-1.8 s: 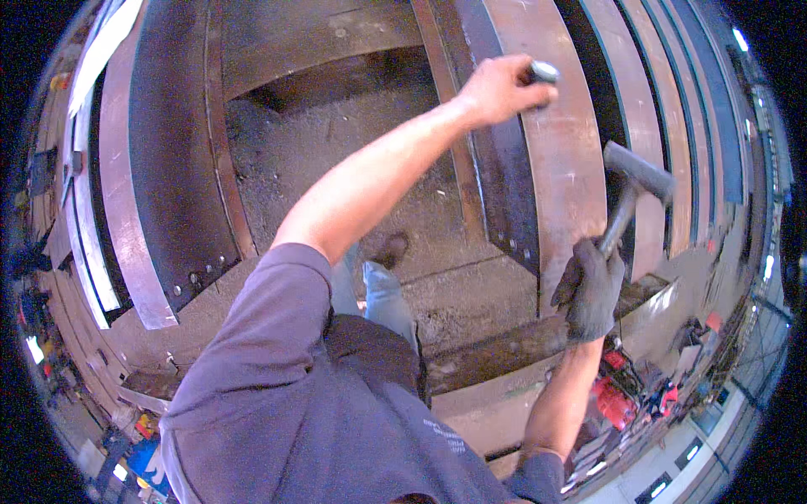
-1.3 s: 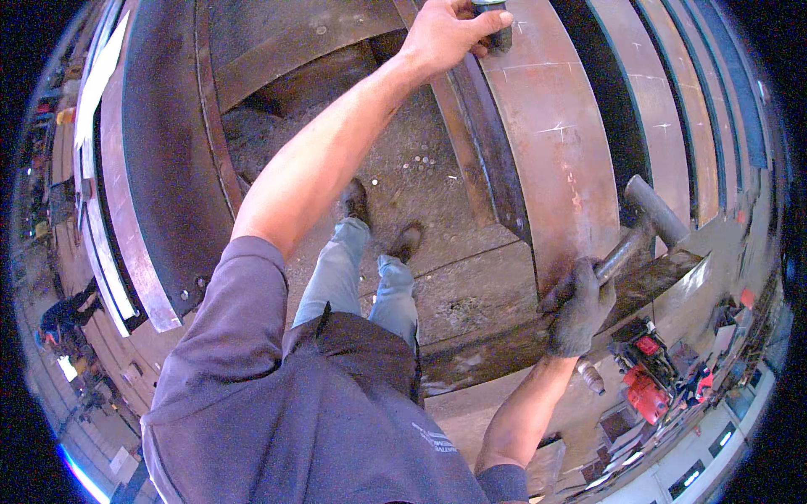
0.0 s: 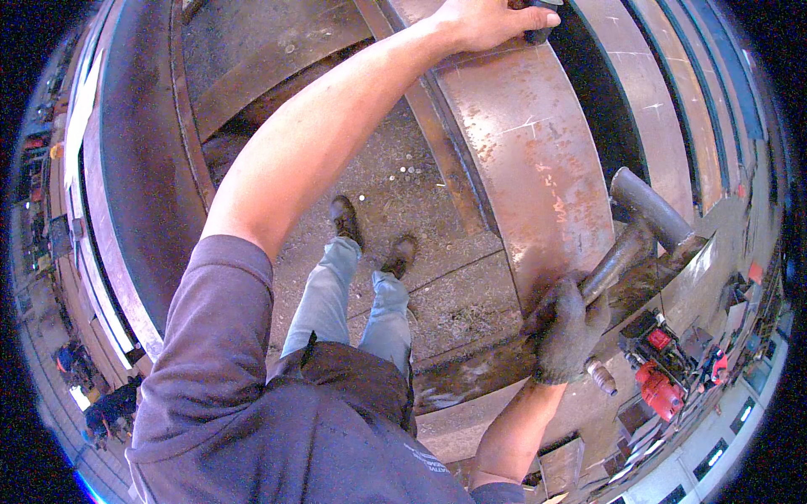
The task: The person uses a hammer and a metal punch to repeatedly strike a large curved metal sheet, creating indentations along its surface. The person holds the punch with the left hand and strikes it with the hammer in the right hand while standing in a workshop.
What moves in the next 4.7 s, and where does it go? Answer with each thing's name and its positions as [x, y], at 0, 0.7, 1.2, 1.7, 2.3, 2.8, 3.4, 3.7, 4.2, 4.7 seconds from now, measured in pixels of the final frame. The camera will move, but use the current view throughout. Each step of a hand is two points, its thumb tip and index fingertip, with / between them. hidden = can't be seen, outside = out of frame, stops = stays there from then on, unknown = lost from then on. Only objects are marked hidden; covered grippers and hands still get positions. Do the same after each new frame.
short steel sledge hammer: [633, 239] [625, 238] hidden [674, 157] [653, 237] [664, 251] [663, 255] [664, 260] [624, 292] [589, 315]
cylindrical metal punch: [540, 18] [541, 15] [548, 24] [540, 10] [540, 43] [537, 80] [538, 83] [543, 84] [562, 102] [518, 59]
left hand: [555, 17]/[545, 2] [555, 21]/[546, 5] [560, 51]/[553, 26] [558, 27]/[546, 12] outside [551, 92]/[534, 74] [552, 94]/[535, 68] [556, 103]/[540, 74] [564, 134]/[561, 95] [548, 78]/[521, 57]
right hand: [568, 279]/[565, 286] [562, 280]/[560, 292] [762, 237]/[749, 240] [604, 223]/[604, 233] [588, 262]/[583, 276] [590, 267]/[583, 277] [590, 269]/[584, 277] [589, 272]/[583, 281] [751, 275]/[740, 267] [544, 346]/[544, 354]

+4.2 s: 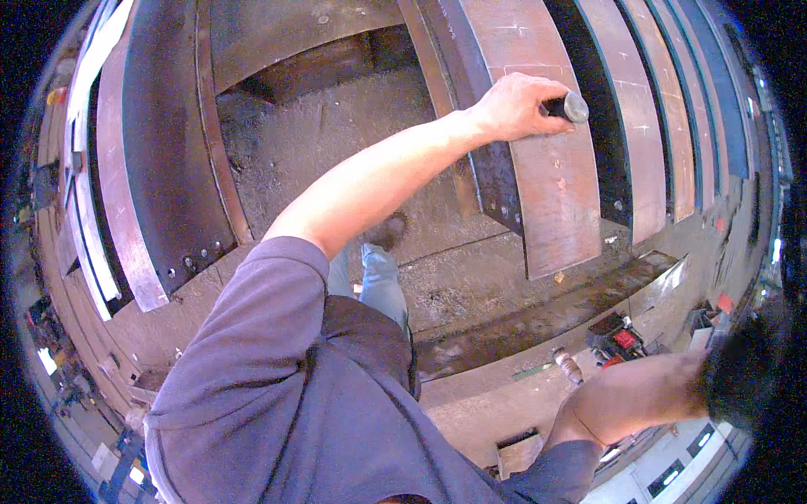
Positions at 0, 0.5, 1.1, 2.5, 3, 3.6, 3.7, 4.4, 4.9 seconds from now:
short steel sledge hammer: [601, 258] [571, 279] [607, 246] [588, 259] [575, 310] [663, 188] stops
cylindrical metal punch: [566, 107] [538, 70] [525, 72] [610, 88] [633, 101] stops
left hand: [565, 130]/[566, 102] [559, 88]/[539, 68] [539, 79]/[528, 69] [627, 91]/[604, 84] [645, 107]/[627, 101] [648, 111]/[626, 98] [649, 112]/[628, 97] [643, 109]/[628, 93] [643, 107]/[628, 89]
right hand: [702, 236]/[694, 234] [532, 304]/[532, 312] [576, 253]/[575, 260] [567, 260]/[563, 253] [556, 321]/[559, 316] [645, 198]/[642, 198] stops

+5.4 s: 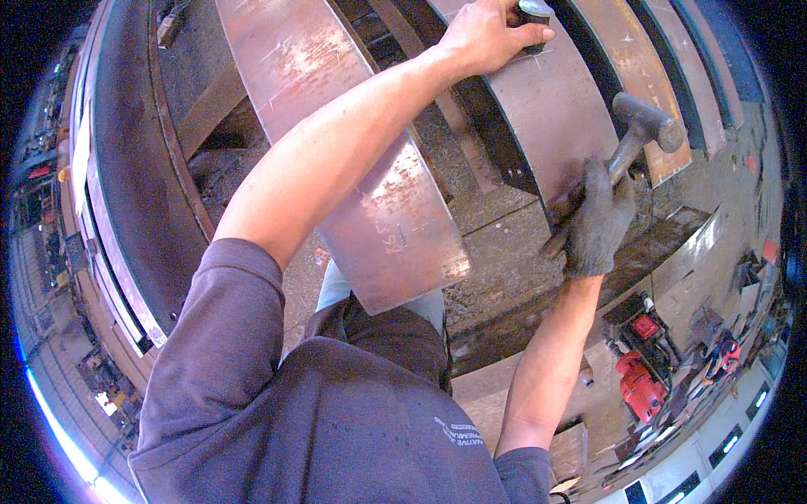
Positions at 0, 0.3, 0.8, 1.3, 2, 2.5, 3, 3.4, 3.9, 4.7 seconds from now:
short steel sledge hammer: [632, 144] [631, 149] hidden [623, 117] [626, 116] [623, 115] [621, 114] [620, 113] [638, 26] [641, 138]
cylindrical metal punch: [533, 23] [536, 22] [554, 41] outside outside outside outside outside outside outside
left hand: [548, 31]/[523, 16] [552, 47]/[533, 24] [561, 61]/[547, 39] outside outside outside outside outside [477, 7]/outside outside
right hand: [590, 163]/[589, 171] [589, 162]/[589, 178] [659, 98]/[660, 113] [583, 150]/[587, 155] [585, 148]/[586, 155] [583, 145]/[585, 154] [587, 142]/[588, 156] [583, 144]/[584, 155] [600, 75]/[606, 98] [595, 162]/[593, 176]

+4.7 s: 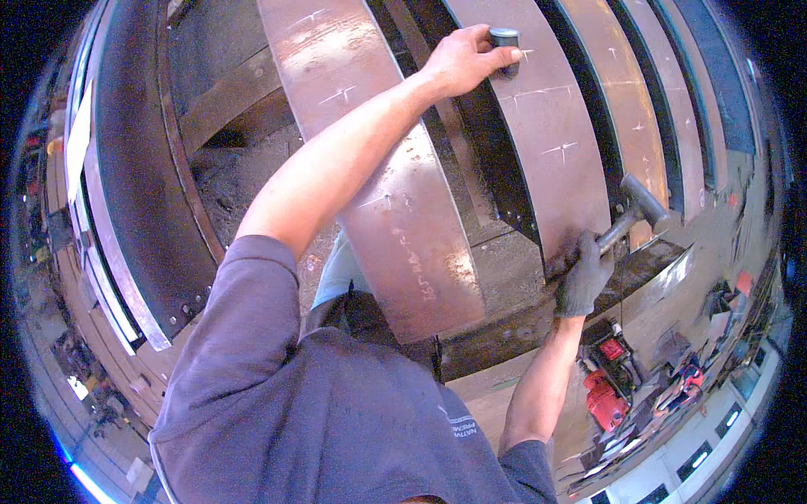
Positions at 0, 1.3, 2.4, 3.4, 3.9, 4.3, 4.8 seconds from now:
short steel sledge hammer: [629, 218] [631, 223] [629, 220] [626, 218] [624, 217] [625, 227] [771, 234]
cylindrical metal punch: [506, 48] [577, 63] [574, 67] [570, 53] [574, 57] [576, 58] [584, 75]
left hand: [523, 56]/[497, 48] [588, 68]/[569, 51] [587, 70]/[565, 51] [581, 73]/[559, 50] [585, 73]/[567, 55] [586, 86]/[574, 63] [585, 97]/[580, 72]
right hand: [588, 232]/[584, 243] [583, 237]/[585, 240] [583, 235]/[585, 241] [583, 234]/[583, 238] [576, 234]/[573, 237] [575, 236]/[569, 240] [657, 138]/[650, 152]

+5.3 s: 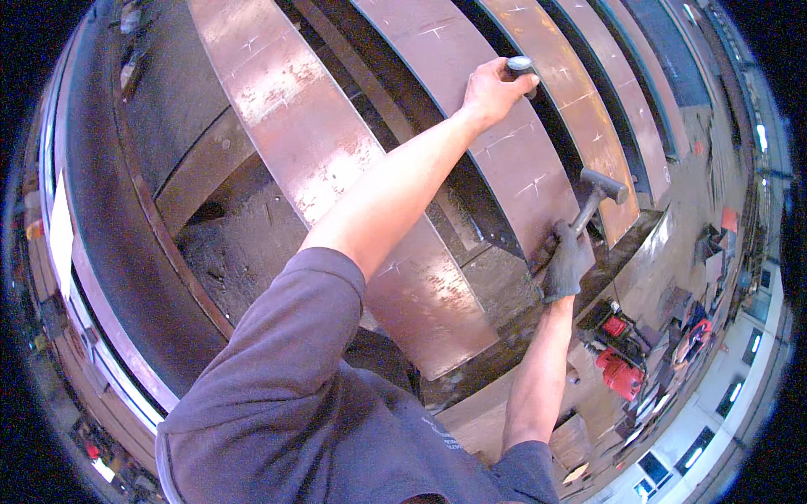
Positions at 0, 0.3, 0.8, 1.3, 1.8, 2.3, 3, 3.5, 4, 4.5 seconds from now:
short steel sledge hammer: [593, 204] [588, 197] [574, 191] [583, 198] [589, 198] [588, 195] [583, 195] [581, 193] [592, 208] [587, 198]
cylindrical metal punch: [522, 73] [523, 79] [516, 80] [488, 20] [490, 70] [495, 74] [485, 68] [485, 69] [495, 72] [490, 75]
left hand: [536, 82]/[523, 72] [535, 87]/[525, 79] [531, 84]/[522, 77] [503, 24]/[493, 21] [502, 85]/[479, 75] [502, 81]/[487, 67] [503, 79]/[476, 66] [501, 83]/[476, 68] [506, 89]/[491, 72] [503, 76]/[477, 69]
right hand: [562, 220]/[563, 226] [557, 221]/[560, 227] [542, 220]/[539, 230] [554, 220]/[553, 226] [557, 223]/[557, 219] [559, 221]/[562, 211] [554, 219]/[555, 218] [552, 217]/[546, 224] stops

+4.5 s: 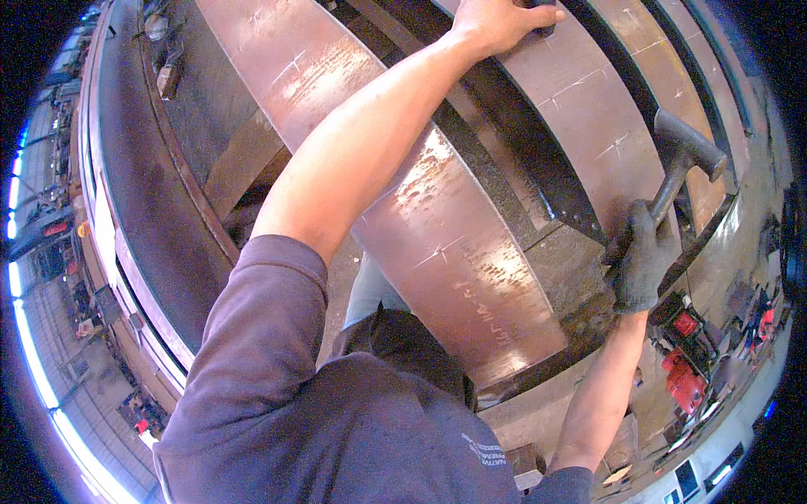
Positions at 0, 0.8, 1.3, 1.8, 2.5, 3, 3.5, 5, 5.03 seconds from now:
short steel sledge hammer: [677, 170] [672, 165] [669, 162] [677, 162] [670, 162] [666, 157] [674, 163] [626, 55] [643, 76]
cylindrical metal punch: [543, 14] [533, 9] [531, 6] [550, 27] outside outside [532, 5] [533, 9] [538, 14]
left hand: [559, 13]/[527, 9] [556, 22]/[519, 7] [558, 23]/[524, 9] [564, 18]/[558, 4] outside [550, 9]/[517, 1] [553, 15]/[520, 0] [552, 27]/[539, 9] [552, 27]/[537, 10]
right hand: [639, 199]/[635, 207] [633, 198]/[628, 208] [632, 194]/[626, 204] [643, 191]/[640, 200] [632, 193]/[626, 207] [630, 194]/[622, 202] [634, 195]/[626, 206] [606, 104]/[613, 119] [614, 121]/[619, 136]

